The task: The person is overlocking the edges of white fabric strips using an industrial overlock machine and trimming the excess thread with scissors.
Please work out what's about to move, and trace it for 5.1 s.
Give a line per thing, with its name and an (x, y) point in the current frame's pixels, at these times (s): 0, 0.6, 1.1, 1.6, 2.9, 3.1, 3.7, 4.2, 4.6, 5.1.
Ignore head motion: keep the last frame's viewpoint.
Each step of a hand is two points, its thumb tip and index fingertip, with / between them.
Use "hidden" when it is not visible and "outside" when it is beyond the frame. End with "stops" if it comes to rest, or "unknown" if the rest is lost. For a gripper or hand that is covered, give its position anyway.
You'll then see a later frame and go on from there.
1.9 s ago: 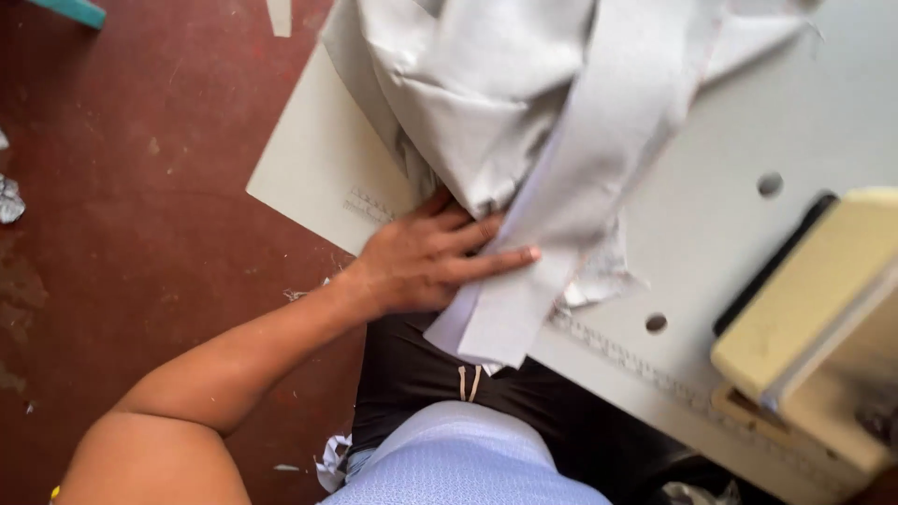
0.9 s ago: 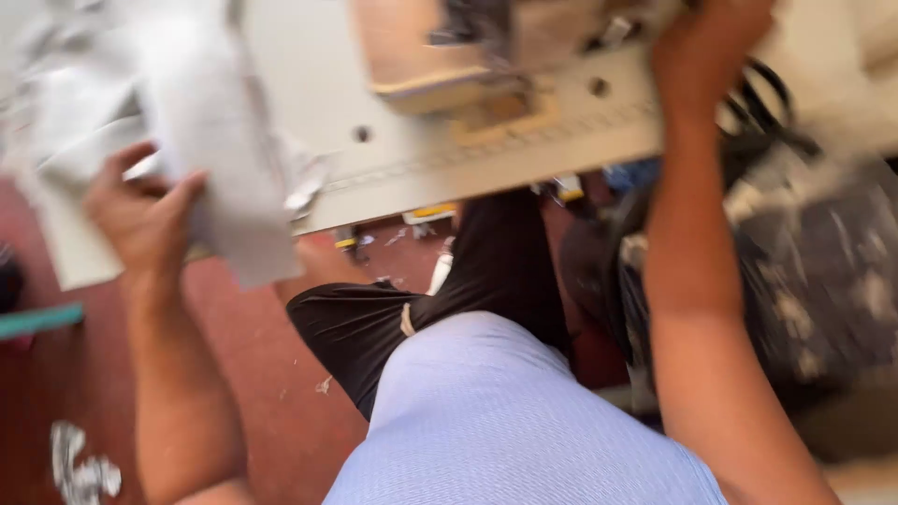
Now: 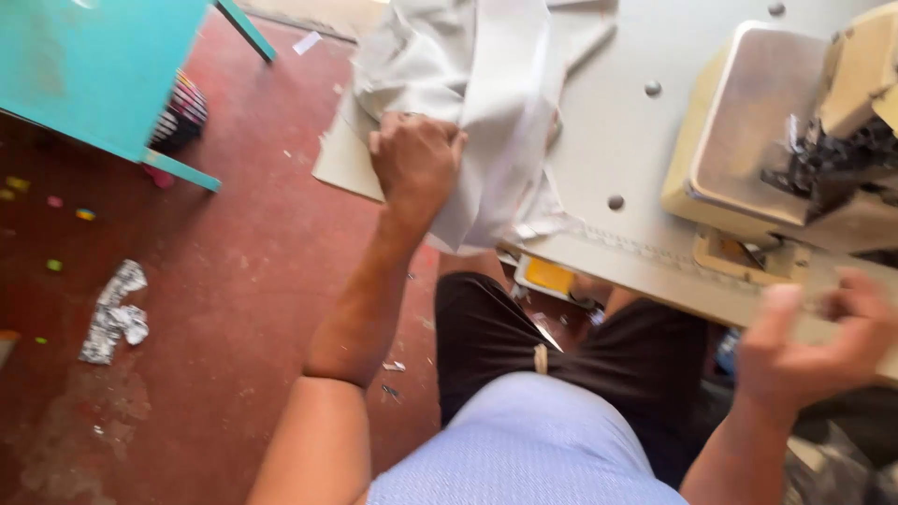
white fabric strip: (498, 112) (492, 148) (540, 46) (573, 179) (640, 152) (634, 155) (596, 150) (622, 135) (629, 138) (620, 160)
left hand: (466, 136)/(455, 133) (533, 317)/(542, 323) (309, 49)/(326, 66) (757, 294)/(802, 229) (783, 260)/(802, 197) (785, 253)/(805, 192) (781, 256)/(811, 199) (798, 243)/(818, 193) (814, 229)/(828, 183) (792, 246)/(829, 185)
right hand: (737, 278)/(773, 260) (526, 89)/(488, 109) (720, 93)/(708, 97) (697, 223)/(677, 221) (786, 278)/(797, 275) (787, 279)/(797, 277) (789, 282)/(795, 280) (787, 280)/(797, 278) (788, 283)/(797, 278) (793, 287)/(801, 283)

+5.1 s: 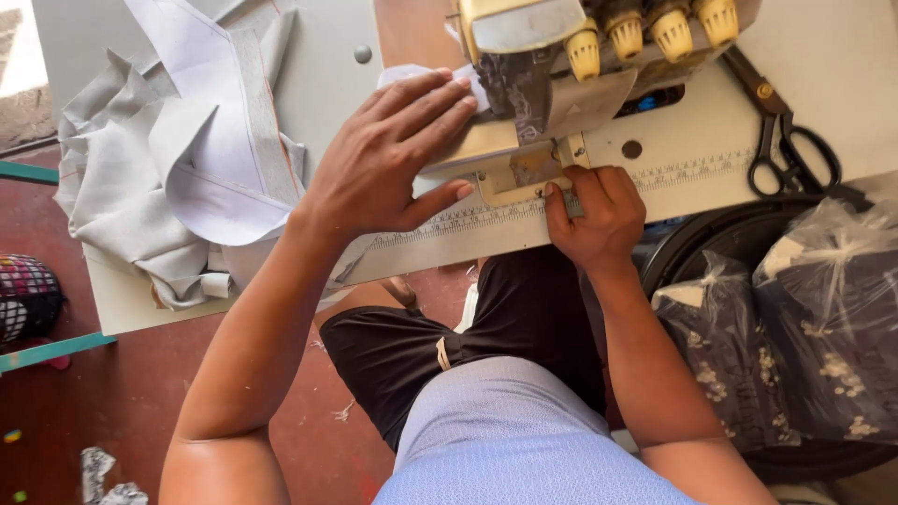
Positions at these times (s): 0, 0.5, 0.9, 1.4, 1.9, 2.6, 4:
white fabric strip: (232, 217) (254, 194) (219, 214) (217, 207) (222, 211) (320, 225) (446, 263)
left hand: (474, 184)/(477, 98) (500, 204)/(484, 111) (495, 201)/(475, 114) (497, 192)/(475, 103) (476, 208)/(448, 114) (489, 208)/(471, 155) (467, 165)/(486, 136)
right hand: (559, 180)/(565, 170) (557, 177)/(565, 169) (552, 180)/(560, 171) (551, 180)/(562, 170) (499, 219)/(497, 206) (479, 206)/(487, 227) (505, 254)/(504, 236)

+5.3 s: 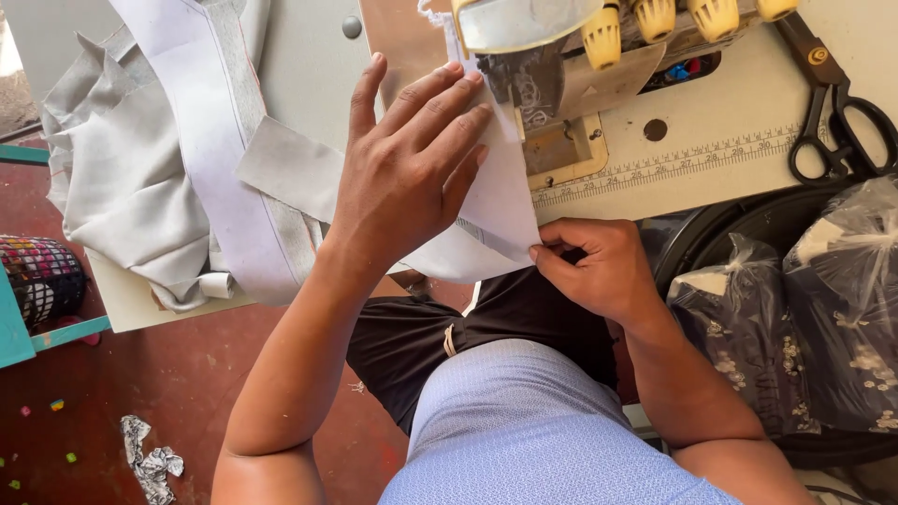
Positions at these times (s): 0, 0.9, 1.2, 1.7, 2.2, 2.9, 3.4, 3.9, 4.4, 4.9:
white fabric strip: (470, 245) (490, 228) (511, 225) (500, 215) (490, 177) (498, 199) (505, 202) (483, 168) (502, 202) (483, 152)
left hand: (479, 136)/(485, 112) (485, 139)/(479, 116) (490, 149)/(487, 125) (481, 128)/(478, 104) (469, 67)/(472, 32) (481, 115)/(474, 77) (483, 126)/(477, 99) (475, 78)/(481, 41) (493, 133)/(489, 101) (467, 58)/(476, 24)
right hand: (536, 248)/(533, 243) (541, 274)/(541, 266) (533, 255)/(557, 259) (531, 251)/(539, 264) (517, 204)/(531, 222) (529, 248)/(562, 274) (532, 262)/(530, 261) (517, 237)/(521, 245) (537, 299)/(538, 292) (528, 252)/(529, 240)

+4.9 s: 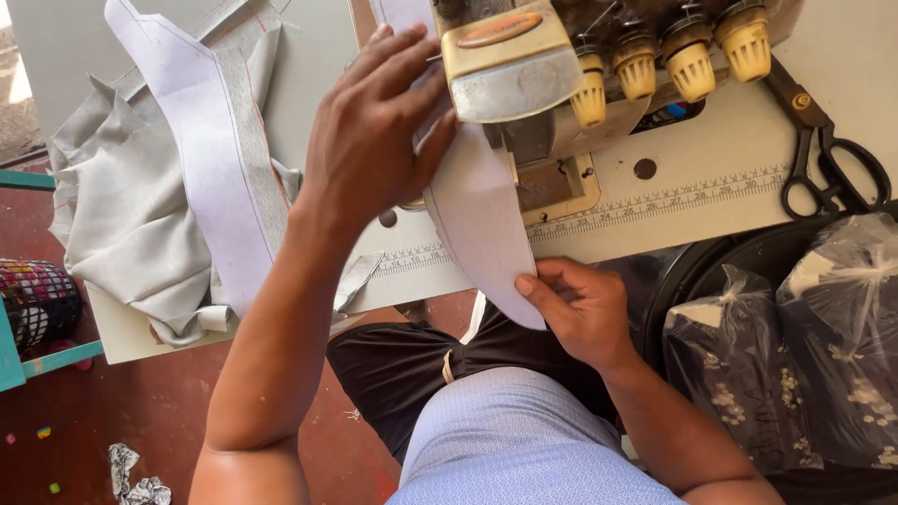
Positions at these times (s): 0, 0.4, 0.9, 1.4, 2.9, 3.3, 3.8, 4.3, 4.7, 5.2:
white fabric strip: (477, 189) (495, 216) (492, 203) (478, 195) (421, 54) (407, 111) stops
white fabric strip with grey border: (217, 154) (217, 154) (217, 154) (217, 154) (217, 154) (250, 210) (277, 316) (433, 470) (400, 284) (482, 319)
left hand: (460, 108)/(469, 77) (484, 180)/(479, 158) (482, 166)/(476, 147) (480, 158)/(472, 119) (448, 94)/(413, 29) (242, 249)/(213, 255) (315, 486)/(317, 492) outside (347, 252)/(327, 267) (441, 179)/(451, 185)
right hand: (522, 287)/(523, 274) (535, 322)/(539, 310) (521, 289)/(521, 288) (514, 254)/(517, 265) (571, 198)/(588, 229) (543, 222)/(564, 239) outside/(229, 450) (496, 457)/(512, 444) (441, 357)/(433, 315) (522, 387)/(541, 405)

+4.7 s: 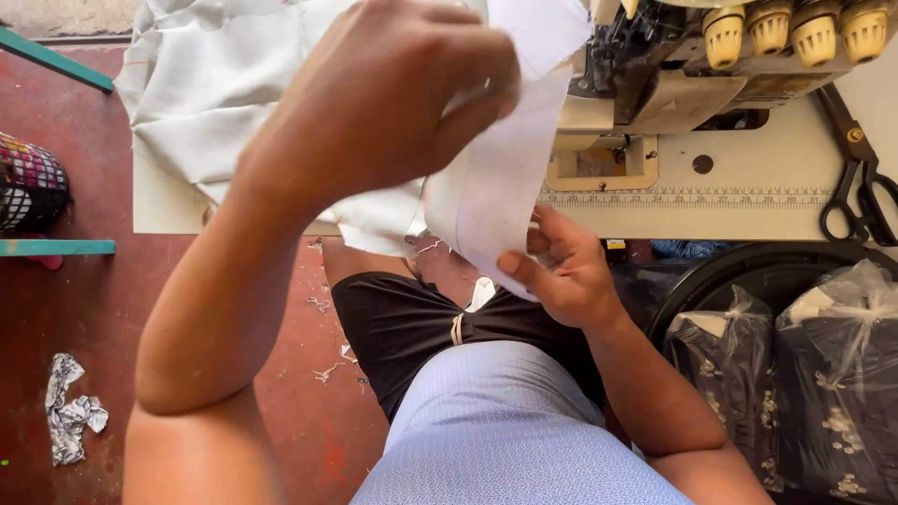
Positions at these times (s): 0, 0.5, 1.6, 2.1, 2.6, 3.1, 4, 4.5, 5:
white fabric strip with grey border: (491, 182) (546, 244) (561, 217) (554, 192) (544, 172) (562, 190) (554, 187) (548, 155) (560, 180)
left hand: (506, 97)/(480, 108) (563, 89)/(572, 95) (594, 99)/(592, 57) (590, 63)/(585, 26) (585, 3)/outside (597, 102)/(596, 87) (587, 109)/(588, 92) (591, 47)/(592, 23) (594, 109)/(592, 93)
right hand: (506, 263)/(500, 231) (562, 319)/(572, 344) (570, 289)/(590, 317) (565, 252)/(583, 282) (572, 200)/(605, 231) (578, 261)/(576, 269) (576, 243)/(577, 255) (577, 197)/(578, 199) (582, 223)/(587, 219)

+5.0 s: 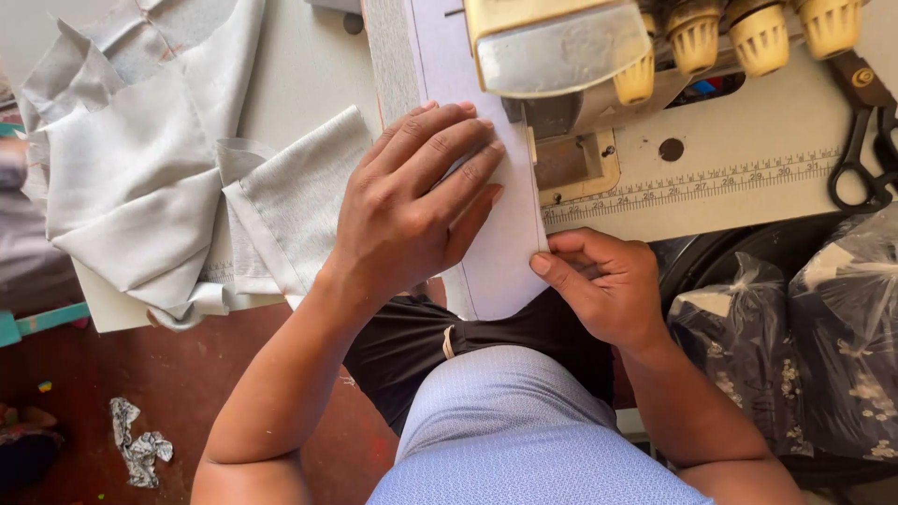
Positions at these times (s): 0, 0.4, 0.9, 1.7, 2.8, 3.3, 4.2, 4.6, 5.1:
white fabric strip with grey border: (498, 224) (498, 189) (502, 195) (485, 163) (465, 117) (451, 102) (419, 24) (408, 12) (457, 54)
left hand: (499, 175)/(496, 148) (503, 145)/(498, 126) (507, 165)/(505, 131) (499, 176)/(503, 135) (521, 192)/(521, 168) (502, 185)/(508, 171) (489, 139)/(487, 139) (486, 116)/(472, 132) (486, 100)/(476, 117)
right hand: (537, 260)/(543, 252) (532, 234)/(537, 223) (534, 238)/(540, 227) (528, 234)/(533, 223) (524, 225)/(529, 218) (514, 212)/(520, 214) (582, 180)/(590, 181) (579, 182)/(587, 182) (596, 170)/(594, 178)

